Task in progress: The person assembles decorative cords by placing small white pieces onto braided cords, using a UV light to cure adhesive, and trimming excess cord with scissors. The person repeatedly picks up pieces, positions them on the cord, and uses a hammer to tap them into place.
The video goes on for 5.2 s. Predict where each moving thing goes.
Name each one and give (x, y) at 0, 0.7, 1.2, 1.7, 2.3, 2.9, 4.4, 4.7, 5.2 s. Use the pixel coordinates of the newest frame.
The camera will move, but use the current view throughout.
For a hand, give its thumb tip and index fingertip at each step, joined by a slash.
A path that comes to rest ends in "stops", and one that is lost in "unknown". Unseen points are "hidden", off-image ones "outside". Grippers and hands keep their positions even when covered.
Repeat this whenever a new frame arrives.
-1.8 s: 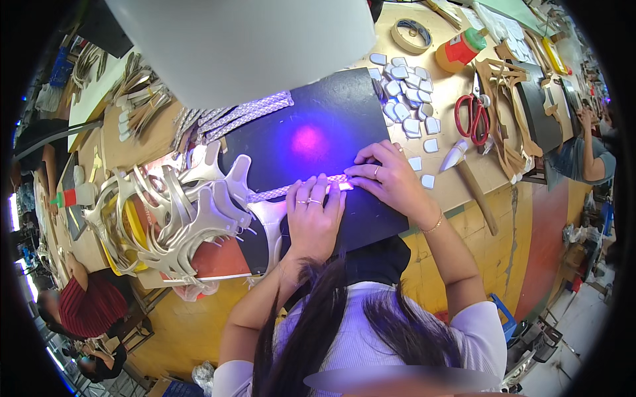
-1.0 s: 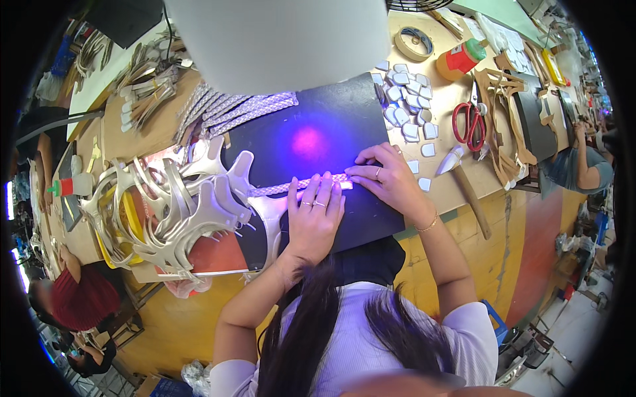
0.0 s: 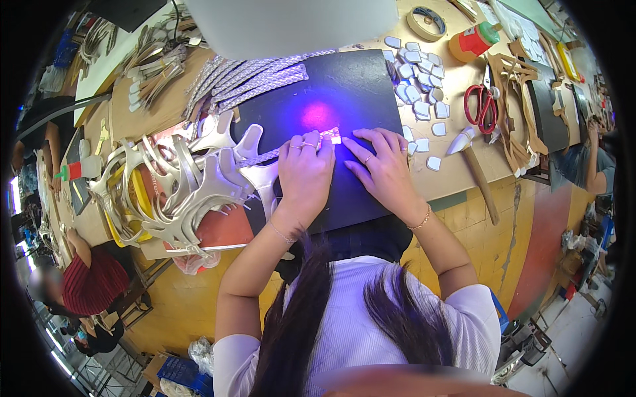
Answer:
small white rounded tab: (433, 163) (433, 163) (433, 163) (433, 163) (433, 163) (433, 163) (423, 144) (349, 135) (343, 140)
right hand: (352, 164)/(347, 141) (351, 165)/(344, 143) (351, 165)/(345, 144) (353, 164)/(347, 145) (346, 159)/(340, 130) (345, 159)/(339, 131) (426, 147)/(423, 126) (351, 135)/(349, 117) (346, 138)/(344, 134)

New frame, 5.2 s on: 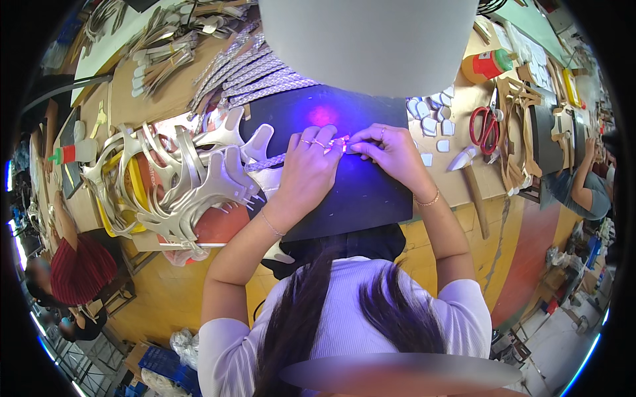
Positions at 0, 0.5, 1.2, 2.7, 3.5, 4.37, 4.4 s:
silver braided cord: (285, 158) (286, 158) (288, 157) (290, 157) (292, 157) (294, 116) (293, 116)
metallic white sandal upper: (268, 181) (268, 180) (269, 180) (268, 178) (269, 178) (321, 160) (321, 160)
left hand: (338, 155)/(339, 145) (339, 155)/(339, 142) (337, 157)/(340, 146) (334, 159)/(341, 143) (339, 155)/(342, 140) (321, 119)/(317, 113) (321, 117)/(317, 112)
right hand: (354, 146)/(352, 141) (355, 146)/(354, 141) (353, 148)/(357, 140) (353, 145)/(356, 138) (353, 146)/(355, 138) (401, 133)/(406, 117) (420, 124)/(427, 109)

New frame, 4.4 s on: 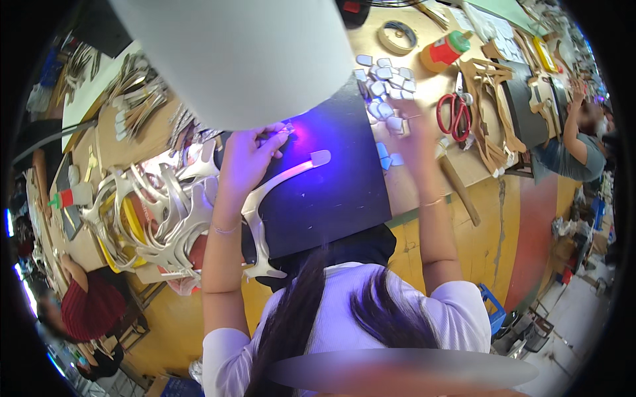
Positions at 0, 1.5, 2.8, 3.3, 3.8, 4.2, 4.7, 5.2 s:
silver braided cord: (260, 137) (204, 213) (214, 210) (210, 202) (268, 167) (283, 159) (253, 176) (256, 174)
metallic white sandal upper: (252, 207) (252, 207) (252, 207) (252, 207) (252, 207) (252, 207) (241, 196) (240, 194)
red-handled scissors: (456, 107) (362, 235) (368, 233) (388, 213) (454, 131) (451, 130) stops
left hand: (285, 133)/(282, 129) (294, 225)/(290, 215) (300, 226)/(294, 215) (292, 218)/(288, 206) (287, 162)/(283, 153) (299, 156)/(296, 148) (306, 154)/(304, 148) (307, 157)/(308, 153)
right hand: (386, 121)/(389, 105) (379, 285)/(345, 216) (372, 284)/(349, 217) (381, 262)/(369, 193) (447, 138)/(463, 128) (423, 120)/(431, 105) (331, 163)/(330, 153) (331, 166)/(331, 160)

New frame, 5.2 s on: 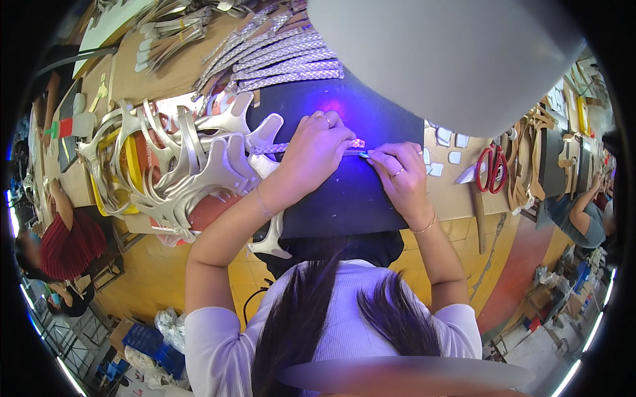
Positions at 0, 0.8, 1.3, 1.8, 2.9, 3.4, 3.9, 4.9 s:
small white rounded tab: (368, 155) (367, 149) (365, 149) (366, 148) (365, 148) (358, 146) (362, 147) (368, 147)
right hand: (369, 161)/(373, 155) (369, 150)/(372, 143) (370, 147)/(372, 141) (367, 146)/(371, 139) (372, 152)/(362, 134) (371, 166)/(365, 148) (376, 162)/(361, 137) (464, 188)/(480, 180)

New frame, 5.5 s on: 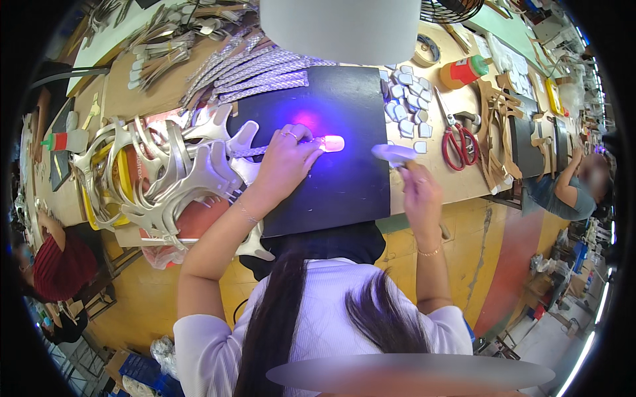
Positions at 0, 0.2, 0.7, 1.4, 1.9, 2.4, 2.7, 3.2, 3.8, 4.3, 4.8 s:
silver braided cord: (268, 150) (268, 150) (267, 151) (269, 152) (269, 152) (268, 152) (262, 154) (255, 170) (240, 205) (237, 206) (249, 211)
metallic white sandal upper: (247, 172) (248, 171) (248, 171) (248, 172) (248, 172) (248, 172) (241, 171) (258, 186) (253, 210) (249, 212) (254, 198)
small white rounded tab: (334, 143) (334, 143) (333, 145) (335, 143) (335, 143) (334, 143) (333, 144) (336, 153) (296, 170) (295, 171) (309, 184)
wooden-handled hammer: (407, 174) (386, 149) (374, 161) (388, 152) (398, 159) (383, 161) (400, 159) (395, 174) stops
left hand: (320, 153)/(318, 144) (320, 154)/(317, 146) (321, 154)/(316, 146) (320, 154)/(317, 146) (320, 154)/(318, 145) (320, 153)/(318, 145) (324, 149)/(320, 133) (334, 154)/(329, 148) (289, 161)/(290, 161) (287, 163)/(293, 162) (297, 179)/(301, 175)
right hand: (405, 168)/(405, 152) (374, 146)/(374, 124) (353, 148)/(348, 124) (370, 149)/(374, 123) (382, 155)/(390, 129) (369, 155)/(373, 127) (379, 149)/(386, 130) (351, 182)/(356, 163) (304, 177)/(294, 170) (306, 178)/(296, 172) (319, 192)/(311, 183)

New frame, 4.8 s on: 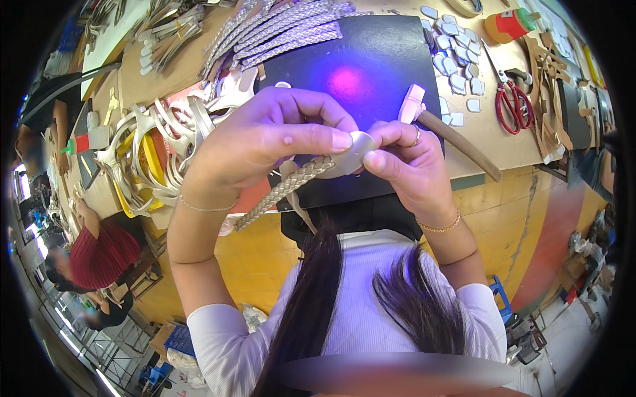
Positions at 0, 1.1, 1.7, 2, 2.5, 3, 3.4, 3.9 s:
silver braided cord: (285, 187) (265, 242) (270, 237) (275, 239) (288, 245) (280, 147) (315, 114) (314, 114)
metallic white sandal upper: (289, 171) (271, 220) (265, 214) (269, 215) (279, 199) (287, 179) (299, 139) (297, 139)
small white rounded tab: (355, 150) (306, 185) (303, 185) (312, 188) (329, 174) (362, 111) (389, 90) (388, 89)
wooden-handled hammer: (449, 134) (449, 134) (449, 134) (449, 134) (449, 134) (449, 134) (444, 131) (457, 107)
left hand: (341, 145)/(345, 140) (287, 188)/(290, 177) (281, 181)/(299, 169) (294, 183)/(308, 173) (315, 163)/(324, 163) (329, 145)/(320, 99) (370, 132)/(378, 101) (362, 117)/(372, 96)
right hand: (368, 159)/(357, 149) (317, 189)/(310, 176) (320, 186)/(314, 175) (326, 189)/(316, 173) (347, 170)/(331, 162) (370, 125)/(368, 113) (418, 114)/(431, 99) (441, 101)/(444, 80)

